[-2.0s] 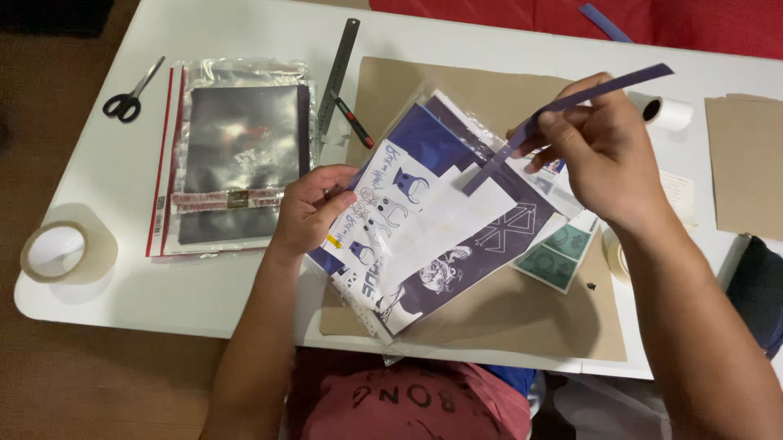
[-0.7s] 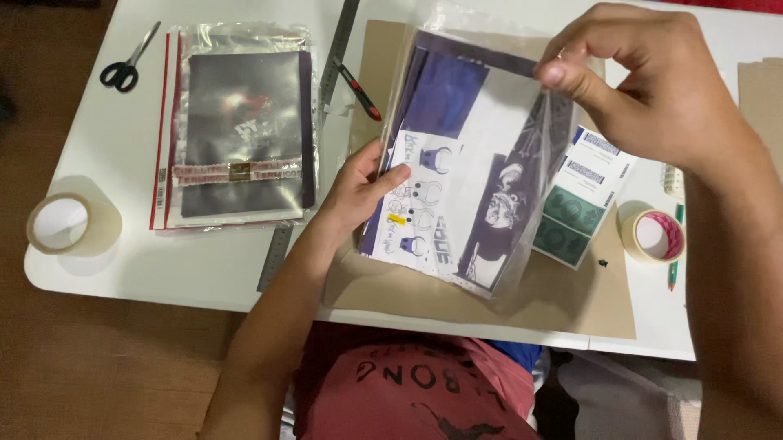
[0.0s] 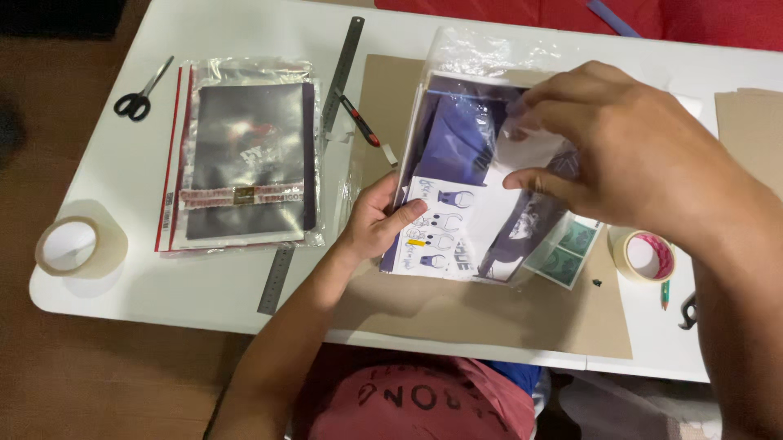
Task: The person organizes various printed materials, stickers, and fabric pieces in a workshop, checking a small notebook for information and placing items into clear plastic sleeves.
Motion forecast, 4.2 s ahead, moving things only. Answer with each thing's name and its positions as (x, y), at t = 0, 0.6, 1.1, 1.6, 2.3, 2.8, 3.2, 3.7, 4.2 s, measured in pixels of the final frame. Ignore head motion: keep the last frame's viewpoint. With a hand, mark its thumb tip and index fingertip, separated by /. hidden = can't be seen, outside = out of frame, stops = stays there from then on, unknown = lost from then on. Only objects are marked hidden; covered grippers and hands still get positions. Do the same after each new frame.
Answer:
clear plastic sleeve of printed sheets: (483, 171) (493, 173) (497, 184) (494, 204) (491, 235) (501, 251) (502, 297) (494, 239) (484, 211)
narrow dark purple strip: (483, 90) (500, 101) (470, 163) hidden hidden hidden hidden hidden hidden
left hand: (422, 204)/(429, 175) (420, 204)/(431, 182) (411, 210)/(412, 199) (413, 241)/(415, 226) (415, 248)/(415, 232) (405, 277)/(423, 234) (416, 275)/(433, 236) (429, 243)/(429, 204) (433, 243)/(388, 236)
right hand: (514, 189)/(514, 130) (525, 199)/(540, 123) (532, 232)/(538, 221) (507, 329)/(492, 279) (551, 257)/(520, 249) (507, 310)/(504, 229) (502, 350)/(519, 279) (511, 299)/(518, 202) (563, 206)/(524, 209)

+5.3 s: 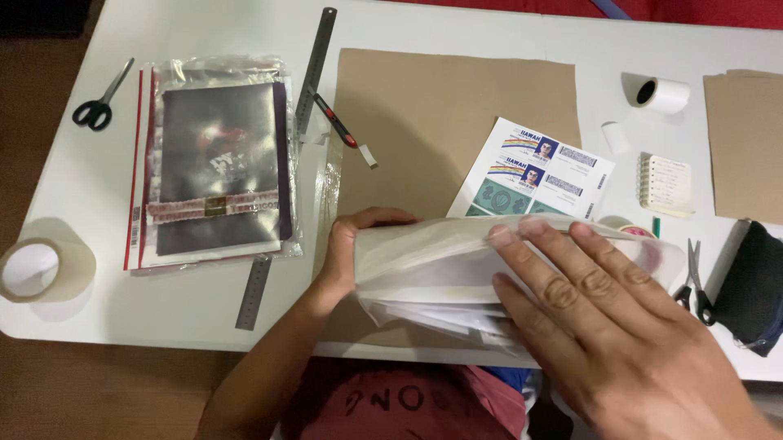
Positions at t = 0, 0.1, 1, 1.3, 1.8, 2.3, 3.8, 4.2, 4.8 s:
clear plastic sleeve of printed sheets: (489, 275) (491, 274) (482, 281) (486, 303) (493, 341) (493, 333) (491, 239) (485, 221) (490, 240)
left hand: (389, 231)/(411, 221) (387, 230)/(409, 218) (401, 245)/(412, 229) (402, 253)/(417, 243) (416, 293)/(430, 262) (412, 298)/(430, 261) (394, 228)/(415, 212) (387, 224)/(404, 222) (390, 226)/(393, 243)
right hand: (532, 345)/(497, 278) (557, 336)/(496, 267) (508, 330)/(491, 289) (516, 368)/(504, 341) (527, 417)/(515, 385) (517, 408)/(505, 329) (504, 313)/(502, 274) (486, 288)/(481, 251) (512, 307)/(493, 268)

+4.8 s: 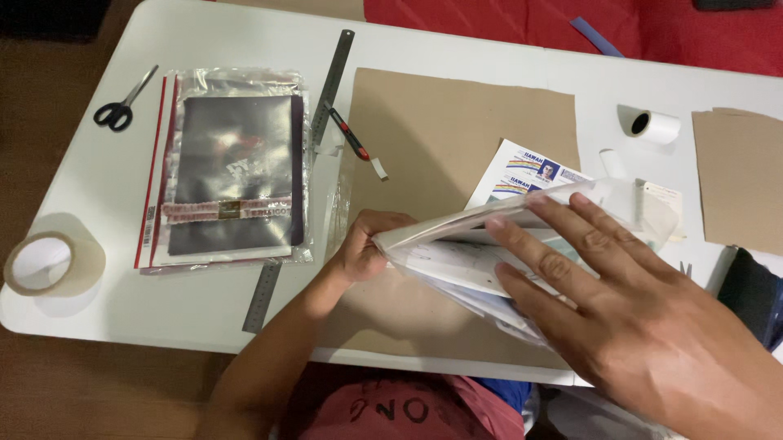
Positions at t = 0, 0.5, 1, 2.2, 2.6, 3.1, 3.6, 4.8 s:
clear plastic sleeve of printed sheets: (502, 251) (500, 286) (495, 326) (490, 309) (499, 305) (497, 321) (498, 335) (497, 311)
left hand: (403, 235)/(404, 252) (408, 246)/(427, 236) (376, 253)/(432, 260) (401, 245)/(433, 244) (406, 244)/(433, 243) (382, 252)/(435, 259) (413, 294)/(440, 272) (417, 261)/(441, 244)
right hand: (527, 311)/(510, 273) (533, 351)/(504, 301) (531, 397)/(515, 346) (539, 399)/(515, 338) (541, 393)/(511, 344) (522, 392)/(500, 345) (531, 381)/(513, 374) (537, 375)/(528, 329)

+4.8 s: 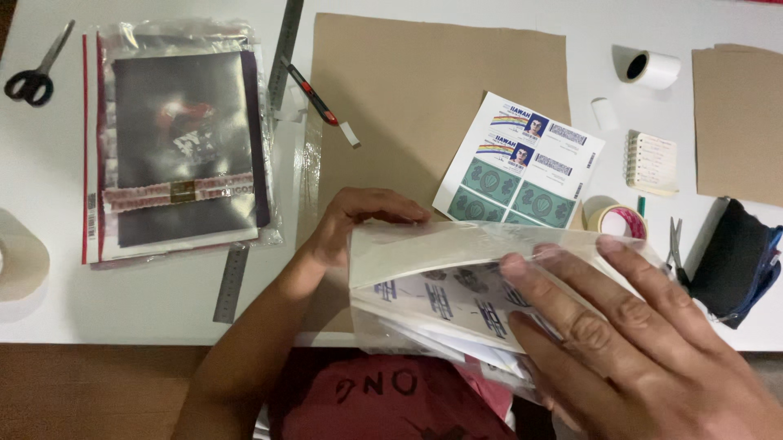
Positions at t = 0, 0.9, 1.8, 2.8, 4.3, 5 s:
clear plastic sleeve of printed sheets: (477, 293) (475, 319) (420, 278) (425, 273) (443, 288) (432, 283)
white sheet with Celtic circle design: hidden hidden hidden hidden (481, 307) (450, 290)
left hand: (390, 239)/(417, 217) (382, 263)/(414, 232) (403, 305)/(405, 306) (431, 360)/(429, 291) (457, 400)/(447, 316) (394, 365)/(386, 271)
right hand: (521, 368)/(510, 319) (526, 396)/(511, 370) (518, 363)/(494, 327) (511, 318)/(502, 307) (449, 331)/(495, 288) (467, 347)/(495, 313)

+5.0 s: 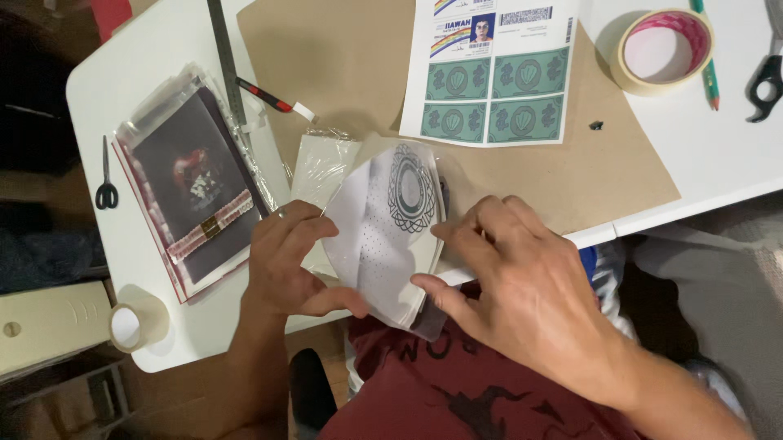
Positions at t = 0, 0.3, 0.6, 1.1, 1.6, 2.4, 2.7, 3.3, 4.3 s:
clear plastic sleeve of printed sheets: (367, 226) (363, 216) (382, 212) (378, 208) (374, 205) (371, 202) (370, 200) (365, 205) (362, 207)
white sheet with Celtic circle design: (391, 226) (414, 202) hidden hidden hidden hidden hidden hidden hidden
left hand: (367, 317)/(330, 231) (358, 222)/(355, 226) (386, 229)/(390, 231) (430, 298)/(429, 251) (432, 281)/(421, 260) (448, 305)/(426, 279) (366, 206)/(317, 173) (351, 198)/(293, 175) (353, 199)/(302, 179)
right hand: (414, 280)/(441, 233) (407, 263)/(408, 249) (458, 242)/(451, 219) (473, 273)/(508, 250) (504, 249)/(492, 230) (463, 211)/(473, 192) (460, 206)/(470, 199) (463, 206)/(463, 196) (449, 225)/(445, 192)

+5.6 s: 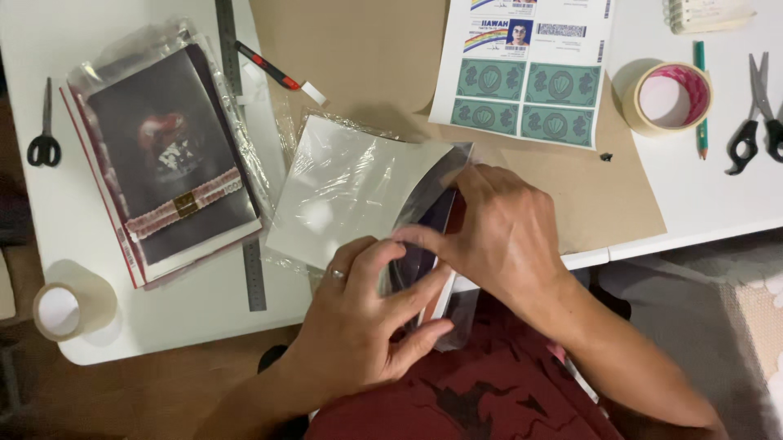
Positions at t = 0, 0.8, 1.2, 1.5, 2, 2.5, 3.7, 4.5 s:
clear plastic sleeve of printed sheets: (365, 214) (403, 196) (404, 193) (403, 190) (387, 180) stops
dark purple sheet: (426, 238) (512, 236) (525, 230) (540, 233) (543, 240) (563, 275) (497, 219) (465, 190)
white sheet with Celtic circle design: hidden hidden hidden hidden hidden hidden (541, 203) (484, 224)
left hand: (449, 322)/(448, 266) (457, 274)/(445, 267) (482, 272)/(468, 252) (476, 263)/(472, 249) (415, 256)/(426, 234) (400, 255)/(412, 230) (499, 296)/(452, 228) (452, 260)/(434, 223)
right hand: (393, 231)/(450, 188) (553, 208)/(562, 192) (568, 209)/(577, 201) (600, 212)/(620, 205) (600, 276)/(650, 257) (643, 317)/(702, 292) (528, 247)/(537, 208) (507, 240)/(526, 214)

